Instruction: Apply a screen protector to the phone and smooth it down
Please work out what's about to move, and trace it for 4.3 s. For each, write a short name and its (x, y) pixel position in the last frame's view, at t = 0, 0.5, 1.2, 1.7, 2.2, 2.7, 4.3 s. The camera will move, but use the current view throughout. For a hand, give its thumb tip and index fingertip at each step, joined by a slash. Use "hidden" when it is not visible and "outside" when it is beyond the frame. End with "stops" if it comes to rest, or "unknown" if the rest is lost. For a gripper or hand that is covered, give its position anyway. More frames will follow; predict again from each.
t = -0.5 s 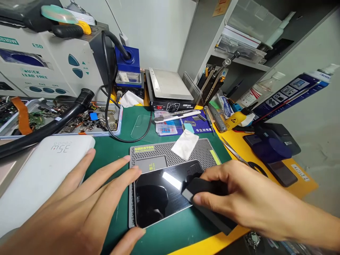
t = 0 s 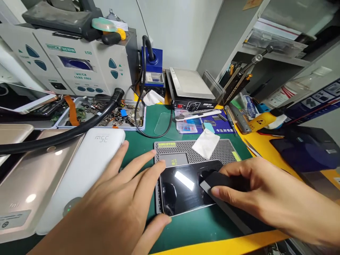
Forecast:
black squeegee with gray felt edge: (228, 198) (212, 200) (209, 210) (212, 209) (186, 197) (188, 199) (197, 190)
right hand: (214, 189)/(221, 191) (194, 190)/(202, 192) (188, 201)/(200, 213) (191, 195)/(200, 205) (178, 196)/(172, 188) (183, 200)/(177, 189) (214, 228)/(180, 218)

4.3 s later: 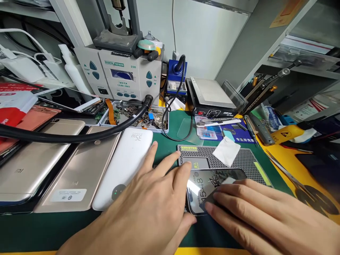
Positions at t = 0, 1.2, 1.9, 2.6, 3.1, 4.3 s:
black squeegee with gray felt edge: (226, 193) (217, 180) (213, 178) (212, 175) (214, 180) (219, 205)
left hand: (192, 204)/(193, 174) (179, 193)/(188, 172) (186, 195)/(192, 172) (182, 198)/(192, 170) (184, 202)/(194, 170) (190, 208)/(192, 171)
right hand: (244, 230)/(210, 215) (231, 225)/(198, 208) (226, 224)/(195, 208) (225, 213)/(196, 204) (222, 221)/(199, 210) (233, 235)/(202, 220)

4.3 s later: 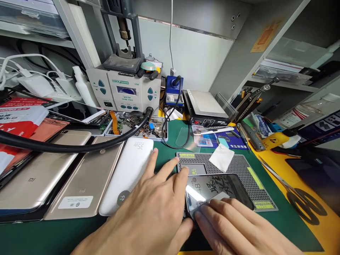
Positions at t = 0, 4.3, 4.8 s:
smartphone with calligraphy wallpaper: (219, 196) (219, 196) (241, 191)
black squeegee with gray felt edge: (214, 207) (280, 167) (331, 200)
right hand: (225, 231)/(200, 222) (279, 177)/(255, 156) outside/(286, 209)

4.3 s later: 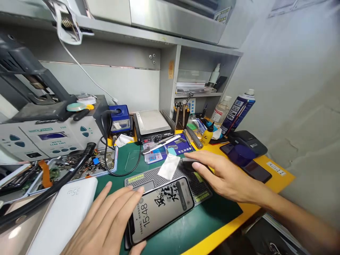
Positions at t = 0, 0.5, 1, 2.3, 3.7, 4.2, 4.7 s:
smartphone with calligraphy wallpaper: (161, 210) (170, 204) outside outside hidden hidden hidden
right hand: (192, 171)/(181, 159) (177, 213)/(173, 203) outside unknown

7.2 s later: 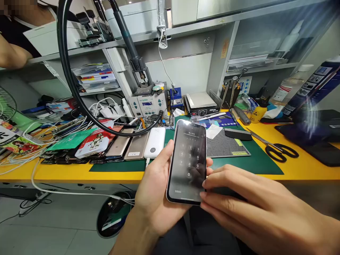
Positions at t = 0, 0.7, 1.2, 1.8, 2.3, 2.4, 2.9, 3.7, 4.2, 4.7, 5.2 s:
smartphone with calligraphy wallpaper: (188, 162) (191, 161) (187, 162) (187, 161) (185, 162) (186, 161) (185, 161) (185, 164) (179, 164) (176, 168) (178, 169)
clear plastic backing film: hidden hidden hidden hidden hidden hidden hidden (203, 163) (245, 150) (253, 157) (256, 155)
left hand: (175, 145)/(204, 150) (175, 144)/(204, 148) (174, 144)/(200, 147) (174, 145)/(197, 146) (173, 145)/(195, 154) (173, 145)/(195, 151) (172, 144)/(194, 151) (168, 148)/(195, 148) (164, 150)/(189, 148) (161, 152)/(187, 152) (165, 153)/(190, 154)
right hand: (216, 204)/(206, 206) (203, 198)/(196, 199) (199, 199)/(185, 201) (194, 200)/(185, 202) (192, 201)/(185, 203) (192, 202)/(185, 204) (191, 200)/(185, 203) (214, 171)/(218, 174) (261, 131)/(261, 138) (268, 149)/(271, 156) (269, 153)/(268, 159)

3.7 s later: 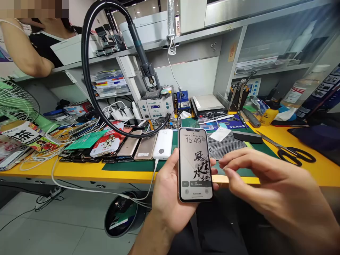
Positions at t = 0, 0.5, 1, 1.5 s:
smartphone with calligraphy wallpaper: (195, 164) (189, 165) (186, 168) (189, 169)
clear plastic backing film: (214, 164) (256, 153) (265, 160) (268, 158)
left hand: (179, 149)/(205, 149) (175, 151)/(198, 150) (172, 153)/(197, 153) (175, 154)/(200, 155)
right hand: (225, 171)/(229, 175) (273, 134)/(273, 141) (281, 152)/(285, 160) (282, 157)/(281, 163)

